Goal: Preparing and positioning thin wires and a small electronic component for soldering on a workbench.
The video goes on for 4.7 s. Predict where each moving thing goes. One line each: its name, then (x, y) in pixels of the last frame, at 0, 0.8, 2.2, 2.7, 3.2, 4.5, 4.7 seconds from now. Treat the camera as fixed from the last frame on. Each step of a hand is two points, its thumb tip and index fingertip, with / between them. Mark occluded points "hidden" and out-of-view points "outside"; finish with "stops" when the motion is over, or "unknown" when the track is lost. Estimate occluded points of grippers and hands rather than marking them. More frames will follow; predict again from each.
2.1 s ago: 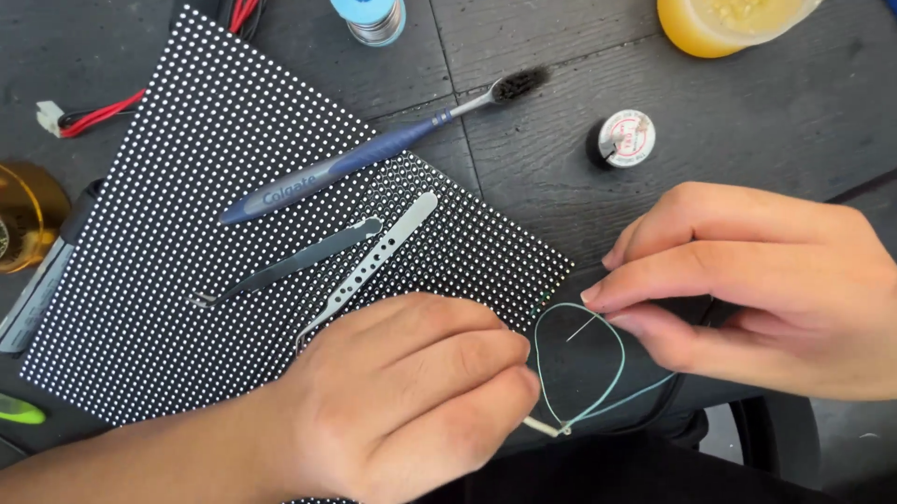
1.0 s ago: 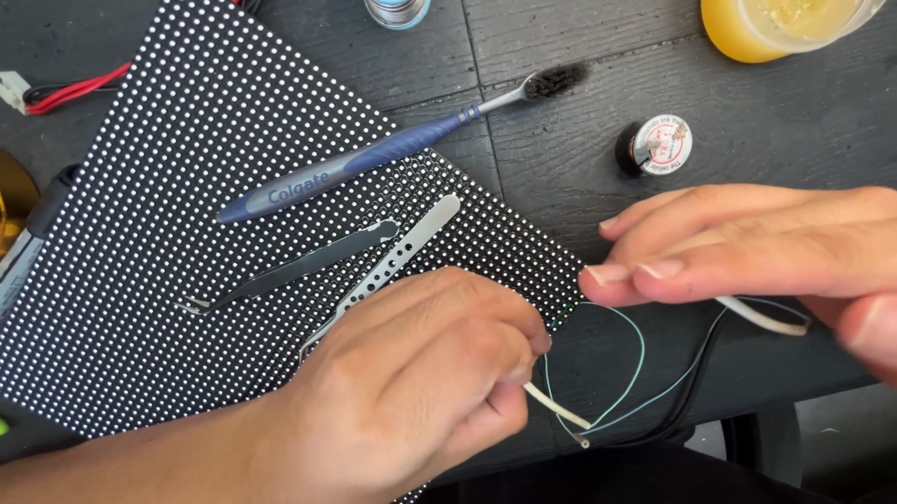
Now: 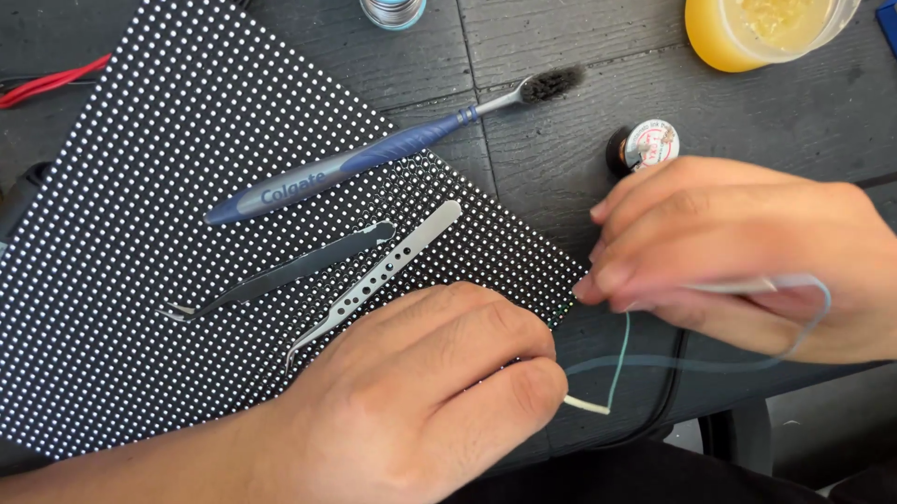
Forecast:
blue wire with cream-sleeved probe: (824, 301) (710, 302) stops
green wire with cream-sleeved probe: (605, 410) (646, 365) (666, 343) stops
left hand: (551, 386)/(550, 387) (562, 355)/(563, 368) (581, 339)/(571, 361) (585, 339)/(574, 361) (588, 334)/(574, 360) (587, 335)/(579, 359) (592, 338)/(580, 354)
right hand: (644, 296)/(609, 290) (620, 294)/(596, 290) (623, 291)/(606, 287) stops

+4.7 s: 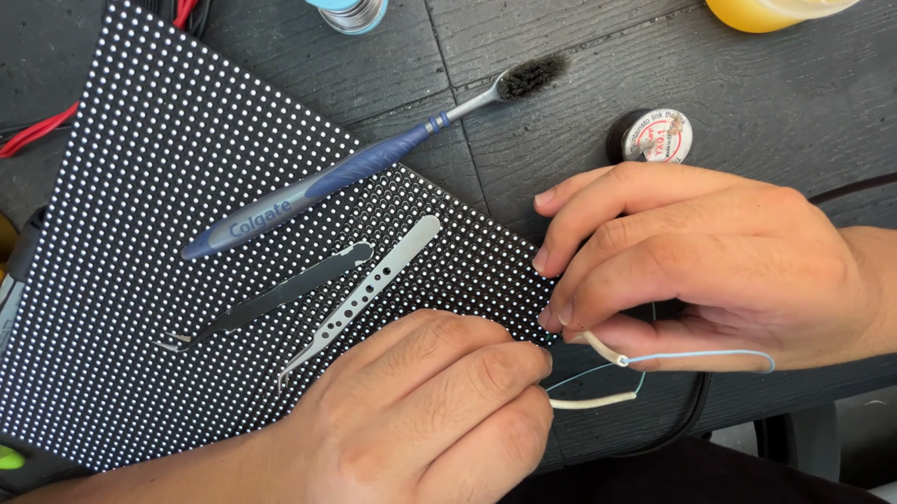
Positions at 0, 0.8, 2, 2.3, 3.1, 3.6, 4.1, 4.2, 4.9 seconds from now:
green wire with cream-sleeved probe: (629, 396) (628, 388) (631, 384) (633, 384) (637, 382) (636, 382) (637, 382) (639, 383) (649, 387)
left hand: (537, 395)/(531, 406) (542, 388)/(531, 407) (545, 387)/(536, 410) (549, 388)/(540, 411) (546, 386)/(543, 412) (546, 389)/(543, 415) (549, 388)/(541, 415) stops

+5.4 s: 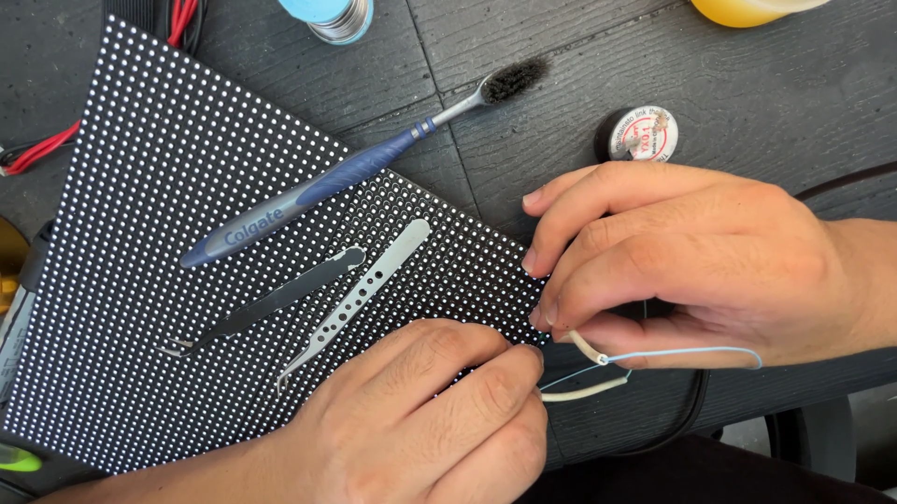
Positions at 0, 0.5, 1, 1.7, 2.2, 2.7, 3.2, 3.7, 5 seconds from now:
left hand: (527, 384)/(520, 413) (530, 386)/(518, 415) (526, 386)/(521, 412) (528, 385)/(523, 412) (529, 384)/(524, 411) (531, 389)/(524, 411) (544, 389)/(535, 407) stops

